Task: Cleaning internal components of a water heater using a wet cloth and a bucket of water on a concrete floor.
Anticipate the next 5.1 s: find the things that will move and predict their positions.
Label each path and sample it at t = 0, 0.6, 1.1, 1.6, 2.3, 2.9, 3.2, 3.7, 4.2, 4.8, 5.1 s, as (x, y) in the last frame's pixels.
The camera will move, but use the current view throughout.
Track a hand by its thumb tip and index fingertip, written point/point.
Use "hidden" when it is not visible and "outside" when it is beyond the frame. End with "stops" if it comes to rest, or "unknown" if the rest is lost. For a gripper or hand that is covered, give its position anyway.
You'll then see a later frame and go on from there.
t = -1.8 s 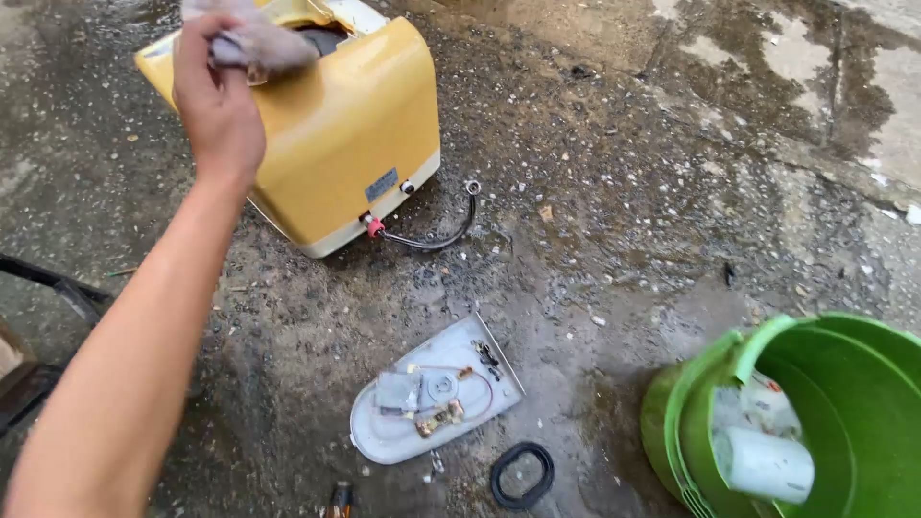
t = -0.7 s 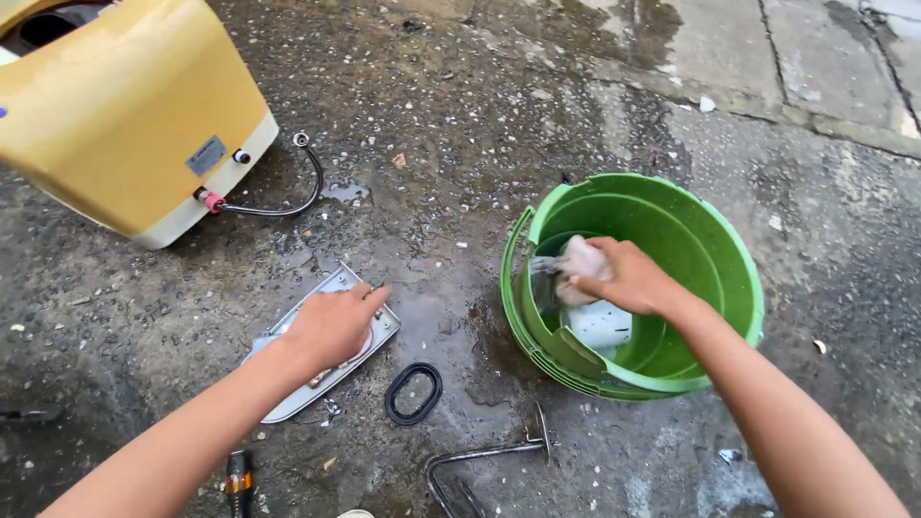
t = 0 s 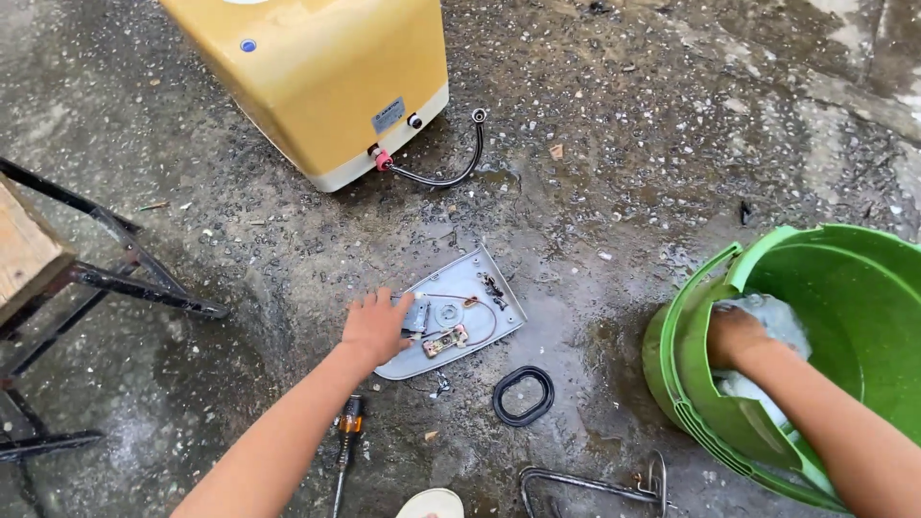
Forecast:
pinkish-beige cloth: (749, 333) (806, 347) outside outside outside outside outside outside outside outside outside
gray thermostat with wires: (414, 314) (468, 317) (809, 361) outside outside outside outside outside outside outside outside
left hand: (412, 342)/(407, 298) (468, 344)/(449, 294) (760, 359)/(723, 311) outside/(895, 362) (899, 406)/(880, 339) (893, 397)/(870, 341) (906, 396)/(868, 336) (892, 401)/(856, 346) (914, 389)/(873, 331) (899, 401)/(877, 350) (889, 401)/(879, 353)
right hand: (703, 343)/(709, 322) (829, 344)/(847, 330) outside outside outside/(918, 368) outside/(911, 356) outside outside outside outside (918, 391)/outside

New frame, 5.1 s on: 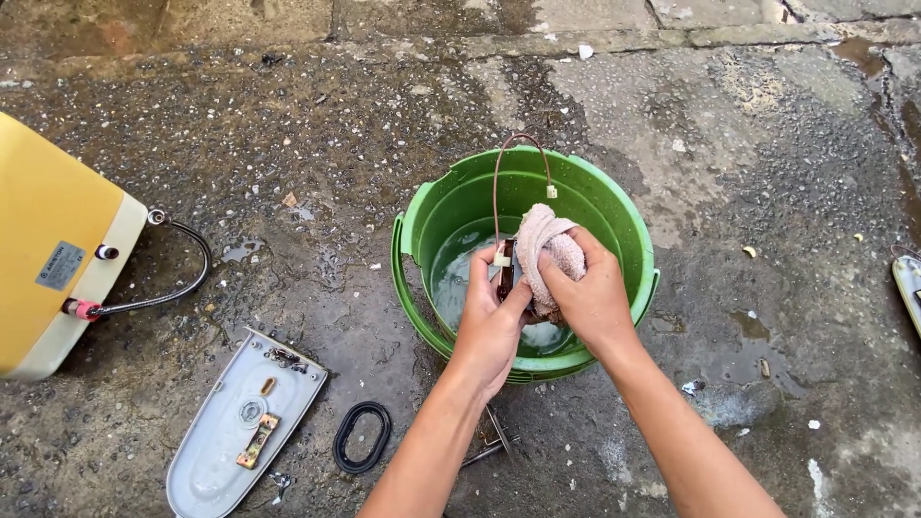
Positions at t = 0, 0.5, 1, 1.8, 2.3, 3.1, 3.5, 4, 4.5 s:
pinkish-beige cloth: (545, 249) (597, 240) (580, 260) (348, 383) (350, 400) (341, 384) (346, 390) (357, 397) (311, 388)
gray thermostat with wires: (511, 273) (502, 247) (330, 323) (266, 424) (250, 426) (234, 427) (240, 427) (262, 426) (256, 455)
left hand: (529, 275)/(511, 243) (501, 252)/(492, 214) (337, 325)/(317, 312) (253, 396)/(262, 383) (238, 394)/(248, 383) (230, 398)/(237, 385) (232, 396)/(239, 387) (255, 395)/(262, 387) (248, 426)/(258, 420)
right hand: (539, 257)/(539, 243) (599, 232)/(597, 207) (581, 243)/(583, 242) (266, 399)/(256, 379) (276, 408)/(264, 401) (263, 379)/(264, 368) (266, 387)/(267, 376) (290, 392)/(289, 384) (315, 414)/(311, 400)

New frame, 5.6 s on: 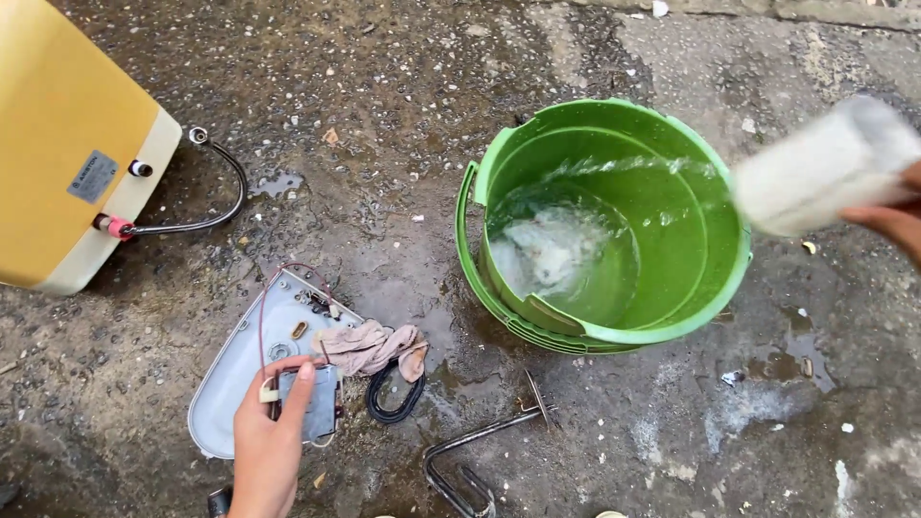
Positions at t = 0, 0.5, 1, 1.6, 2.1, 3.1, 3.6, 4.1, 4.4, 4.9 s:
pinkish-beige cloth: (374, 348) (374, 348) (374, 348) (347, 350) (671, 231) (654, 247) (697, 208) (692, 257) (665, 260) (658, 256)
gray thermostat with wires: (307, 399) (285, 413) (251, 404) (262, 366) (323, 298) (532, 260) (627, 251) (614, 256) (621, 266) (612, 263)
white plastic cup: (823, 168) hidden hidden hidden outside outside hidden hidden hidden hidden
left hand: (307, 368)/(310, 361) (286, 374)/(293, 374) (248, 383)/(236, 374) (251, 358)/(244, 326) (322, 279)/(320, 245) (543, 261)/(524, 221) (659, 243)/(610, 208) (633, 244)/(599, 220) (640, 242)/(614, 224) (625, 239)/(608, 221)

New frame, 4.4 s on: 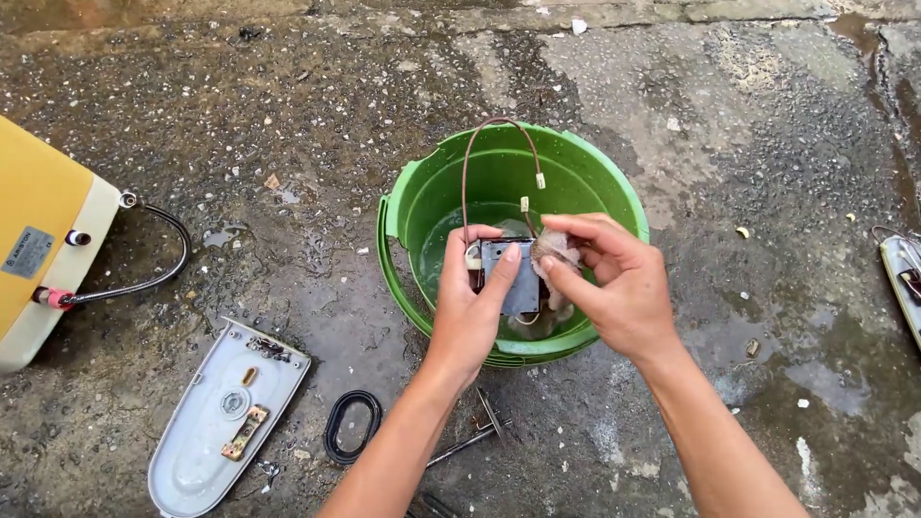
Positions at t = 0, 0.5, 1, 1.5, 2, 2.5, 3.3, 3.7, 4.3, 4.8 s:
pinkish-beige cloth: (555, 263) (549, 260) (553, 269) (560, 265) (555, 271) (552, 288) (554, 294) (544, 279) (535, 279) (535, 283)
gray thermostat with wires: (509, 275) (503, 272) (508, 277) (515, 277) (513, 274) (501, 280) (467, 258) (510, 260) (504, 266) (503, 266)
left hand: (519, 251)/(501, 236) (511, 249)/(496, 233) (517, 253)/(502, 235) (530, 260)/(510, 238) (530, 266)/(510, 235) (528, 250)/(524, 235) (471, 227)/(469, 212) (499, 238)/(490, 228) (492, 247)/(481, 241) (496, 246)/(481, 239)
right hand: (541, 263)/(547, 221) (531, 250)/(536, 228) (535, 261)/(540, 236) (556, 245)/(558, 229) (552, 244)/(542, 229) (543, 262)/(535, 242) (564, 271)/(576, 238) (527, 242)/(535, 223) (528, 242)/(524, 241) (523, 245)/(521, 246)

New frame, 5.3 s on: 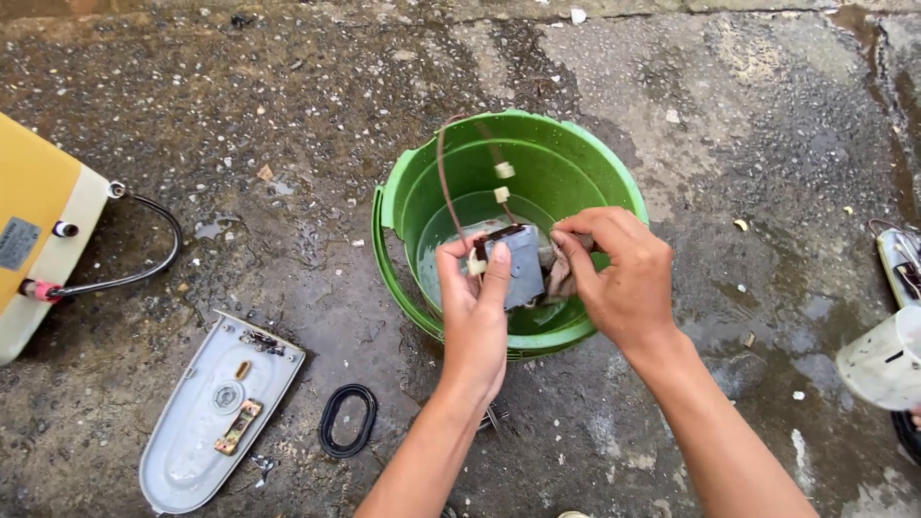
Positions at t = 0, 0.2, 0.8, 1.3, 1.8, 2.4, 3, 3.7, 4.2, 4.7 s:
pinkish-beige cloth: (563, 268) (525, 291) stops
gray thermostat with wires: (511, 265) (506, 260) (510, 263) (508, 263) (512, 261) (361, 222) (287, 246) (346, 249) (357, 242) (364, 249)
white plastic cup: (884, 360) (884, 360) (864, 439) (844, 418) (828, 431) (513, 202) (486, 229) (700, 213) (849, 419) hidden
left hand: (506, 248)/(490, 240) (496, 241)/(480, 234) (491, 245)/(483, 246) (492, 243)/(485, 244) (490, 242)/(484, 242) (336, 190)/(334, 179) (251, 217)/(262, 209) (322, 219)/(322, 209) (334, 211)/(335, 204) (336, 213)/(347, 210)
right hand: (561, 233)/(557, 231) (596, 241)/(585, 222) (873, 384)/(862, 373) (745, 432)/(816, 393) (817, 410)/(861, 425) (552, 230)/(550, 233) (453, 273)/(461, 269) (746, 272)/(745, 246) (844, 414)/(844, 425) unknown

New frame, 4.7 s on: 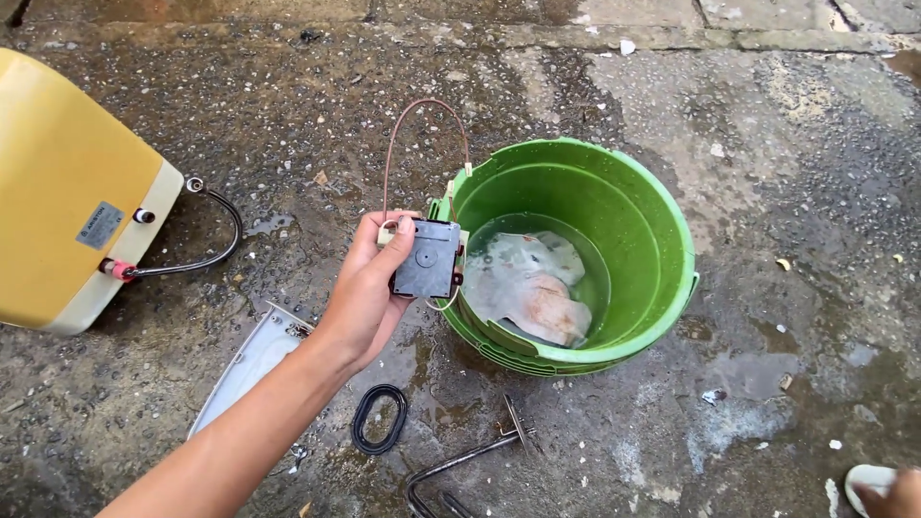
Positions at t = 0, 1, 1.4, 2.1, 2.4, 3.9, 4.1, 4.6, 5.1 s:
pinkish-beige cloth: (550, 308) (566, 276) (601, 223) (602, 221) (567, 244) (610, 254) (619, 252) (608, 252) (585, 263)
gray thermostat with wires: (426, 258) (477, 240) (545, 252) (530, 245) (528, 242) (549, 259) (552, 265) (545, 263) (536, 251)
left hand: (406, 223)/(413, 221) (461, 219)/(465, 206) (541, 224)/(539, 221) (515, 221)/(511, 209) (509, 222)/(513, 215) (546, 234)/(542, 221) (550, 241)/(547, 226) (540, 240)/(534, 224) (532, 238)/(526, 223)

